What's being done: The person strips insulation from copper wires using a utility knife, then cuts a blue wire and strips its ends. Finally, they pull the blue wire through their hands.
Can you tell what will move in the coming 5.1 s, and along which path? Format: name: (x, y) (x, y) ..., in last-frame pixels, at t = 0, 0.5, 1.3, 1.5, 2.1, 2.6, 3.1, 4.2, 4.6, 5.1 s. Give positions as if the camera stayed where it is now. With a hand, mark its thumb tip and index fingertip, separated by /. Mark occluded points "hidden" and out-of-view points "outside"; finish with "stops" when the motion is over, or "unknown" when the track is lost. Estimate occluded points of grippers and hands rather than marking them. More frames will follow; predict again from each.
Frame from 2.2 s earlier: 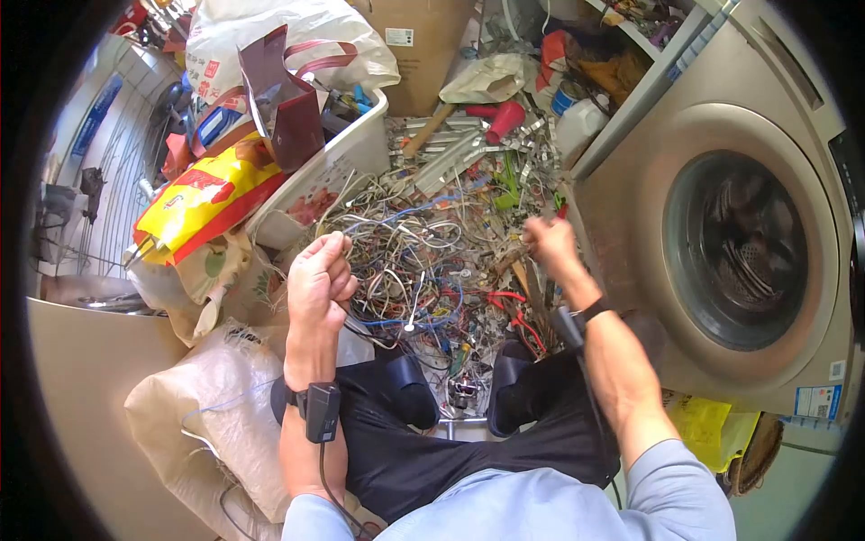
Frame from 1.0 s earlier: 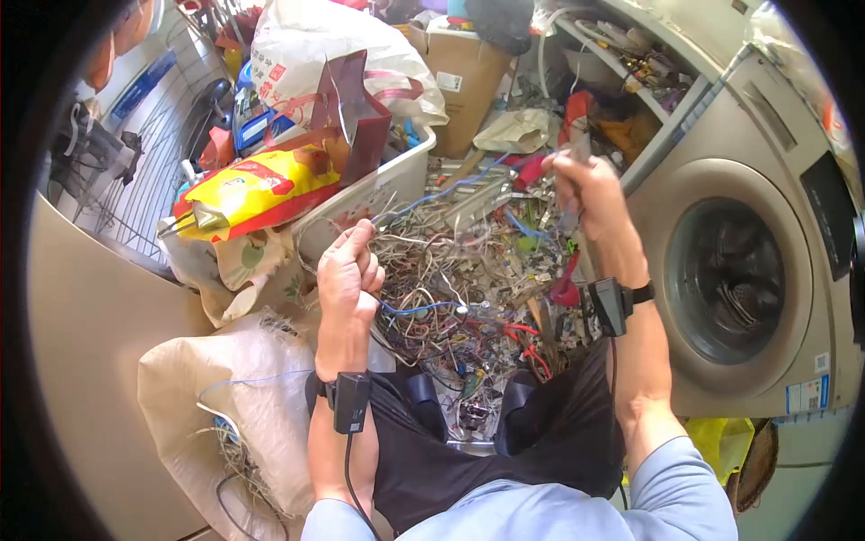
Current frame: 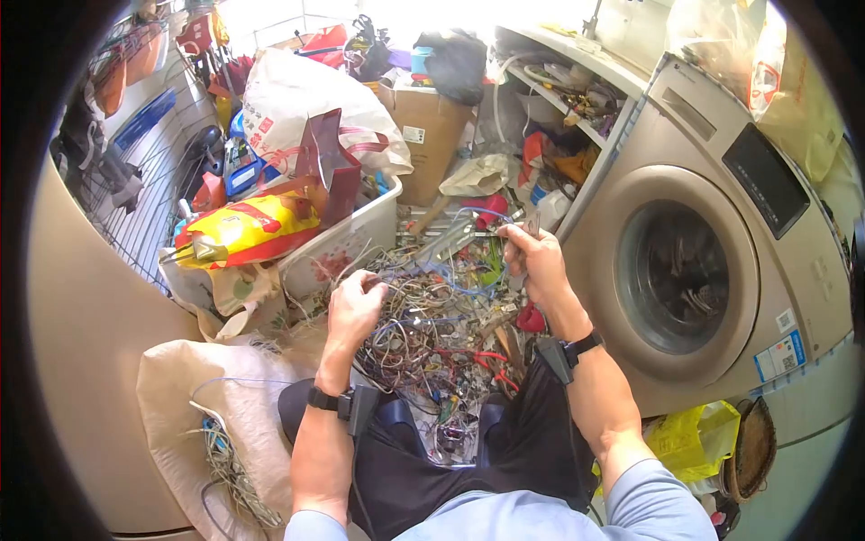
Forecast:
blue wire: (480, 289) (476, 273) (508, 265) (507, 275) (434, 296) (431, 320) (352, 309) (539, 316) (580, 284) (505, 392)
silver utility knife: (531, 233) (539, 261) (595, 262) (595, 265) (531, 302) (457, 326) (468, 407) (589, 299) (601, 324) (612, 360)
left hand: (381, 286)/(375, 278) (453, 309)/(463, 289) (450, 272)/(453, 283) (451, 272)/(454, 280) (407, 265)/(414, 276) (402, 262)/(414, 272) (268, 238)/(283, 236) (513, 335)/(507, 345) (496, 367)/(495, 380) (490, 409)/(483, 428)
right hand: (511, 227)/(502, 234) (528, 238)/(517, 244) (587, 244)/(584, 245) (581, 254)/(579, 254) (528, 306)/(533, 304) (448, 330)/(452, 320) (465, 411)/(460, 404) (591, 270)/(576, 269) (605, 302)/(591, 303) (605, 348)/(595, 358)

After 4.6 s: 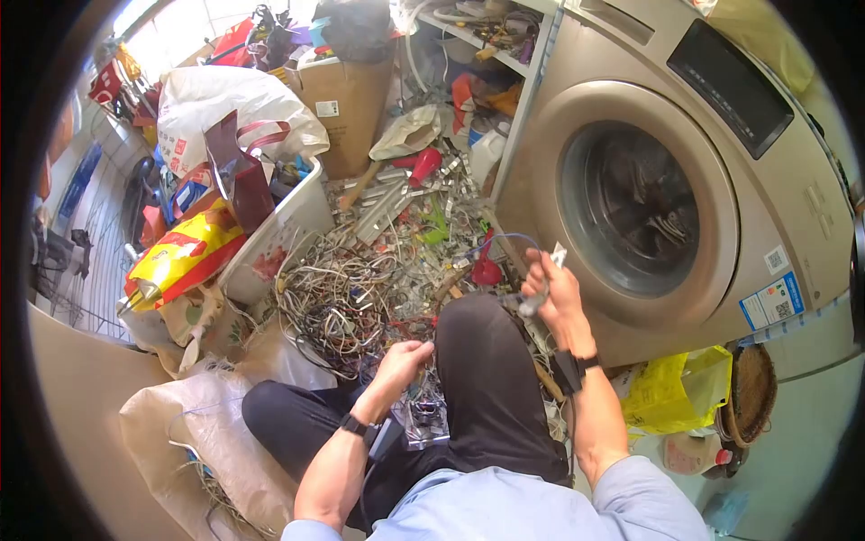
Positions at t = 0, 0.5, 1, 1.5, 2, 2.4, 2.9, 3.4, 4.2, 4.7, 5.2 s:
blue wire: (511, 235) (438, 375) (434, 390) (422, 409) (419, 418) (428, 417) (310, 420) (355, 476) (533, 331) (507, 368) (509, 369)
silver utility knife: (545, 277) (561, 320) (570, 331) (582, 340) (590, 347) (602, 348) (583, 351) (389, 456) (618, 347) (552, 366) (597, 388)
left hand: (432, 344)/(435, 358) (428, 394)/(424, 416) (408, 429)/(401, 455) (382, 463)/(369, 488) (366, 477)/(351, 502) (362, 486)/(347, 508) (245, 519)/outside (350, 485)/(334, 500) (462, 303)/(441, 307) (450, 339)/(447, 338) (444, 344)/(440, 346)
right hand: (545, 252)/(529, 255) (550, 308)/(540, 320) (557, 319)/(546, 331) (569, 324)/(557, 338) (576, 336)/(565, 347) (591, 334)/(579, 345) (578, 321)/(567, 335) (364, 466)/(363, 462) (605, 337)/(611, 340) (541, 364)/(544, 364) (583, 389)/(586, 392)

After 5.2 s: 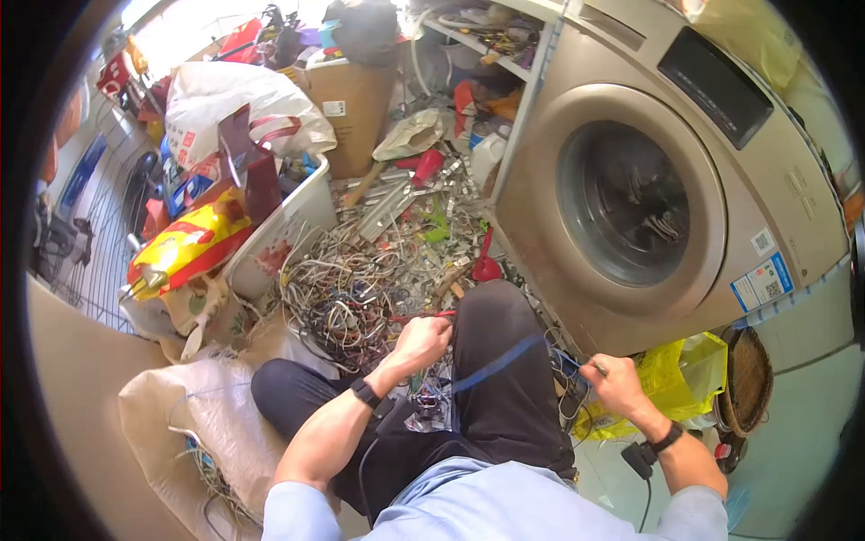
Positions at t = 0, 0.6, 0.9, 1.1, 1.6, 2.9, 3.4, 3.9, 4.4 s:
blue wire: (514, 352) (608, 363) (602, 352) (600, 344) (447, 330) (391, 325) (531, 265) (430, 280) (418, 291)
silver utility knife: (599, 368) (664, 389) (696, 386) (712, 375) (695, 376) (660, 353) (594, 243) (497, 238) (461, 222)
left hand: (450, 328)/(446, 331) (445, 331)/(435, 336) (437, 333)/(428, 335) (426, 336)/(416, 337) (325, 349)/(312, 353) (162, 355)/(157, 358) (269, 313)/(266, 252) (386, 322)/(398, 321) (410, 316)/(413, 318)
right hand: (585, 369)/(588, 372) (665, 391)/(669, 395) (699, 388)/(701, 390) (713, 377)/(714, 377) (695, 377)/(700, 377) (666, 351)/(664, 349) (562, 244)/(563, 238) (479, 245)/(476, 231) (457, 221)/(465, 221)

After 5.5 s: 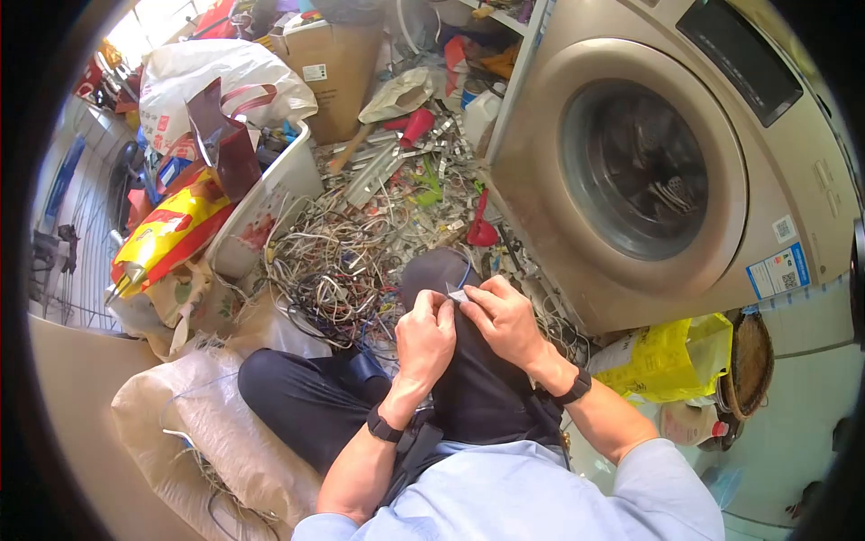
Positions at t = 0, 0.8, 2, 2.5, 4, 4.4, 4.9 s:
blue wire: (465, 276) (467, 273) (443, 329) (462, 297) (461, 321) (463, 324) (484, 296)
silver utility knife: (462, 296) (459, 292) (474, 289) (478, 286) (491, 290) stops
left hand: (449, 301)/(442, 302) (444, 299)/(444, 305) (406, 378)/(404, 381) (453, 317)/(448, 315) (436, 362)/(431, 363) (430, 378)/(426, 378) (472, 314)/(468, 316)
right hand: (467, 306)/(470, 290) (463, 303)/(465, 285) (477, 299)/(481, 280) (483, 297)/(486, 277) (495, 308)/(501, 287) stops

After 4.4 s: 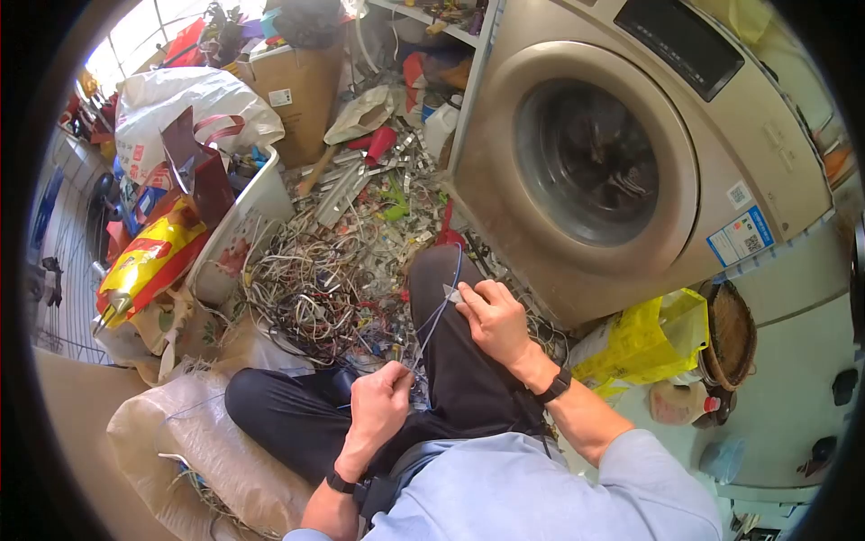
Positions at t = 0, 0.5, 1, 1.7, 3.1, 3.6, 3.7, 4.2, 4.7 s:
blue wire: (434, 322) (451, 295) (451, 273) (452, 266) (441, 315) (457, 269) (459, 266) (455, 272) (446, 303)
left hand: (408, 377)/(405, 377) (442, 313)/(438, 315) (445, 308)/(442, 307) (445, 298)/(443, 295) (427, 344)/(426, 342) (449, 309)/(448, 307) (449, 306)/(448, 306) (443, 311)/(442, 311) (434, 333)/(431, 331)

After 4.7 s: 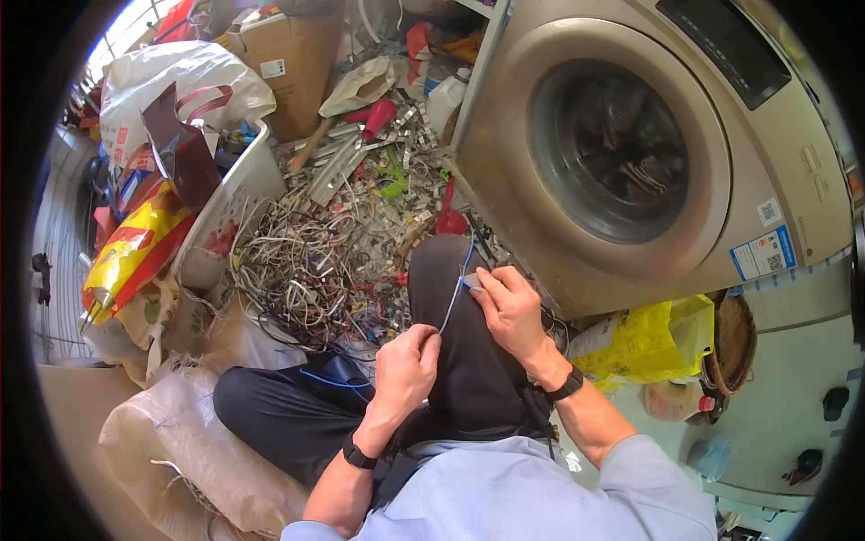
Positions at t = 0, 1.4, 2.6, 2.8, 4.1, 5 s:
blue wire: (451, 303) (469, 263) (442, 333) (445, 319) (463, 318) (463, 303)
left hand: (437, 336)/(434, 333) (454, 307)/(449, 308) (407, 405)/(401, 402) (430, 359)/(423, 355) (449, 351)/(451, 357) (455, 310)/(460, 321)

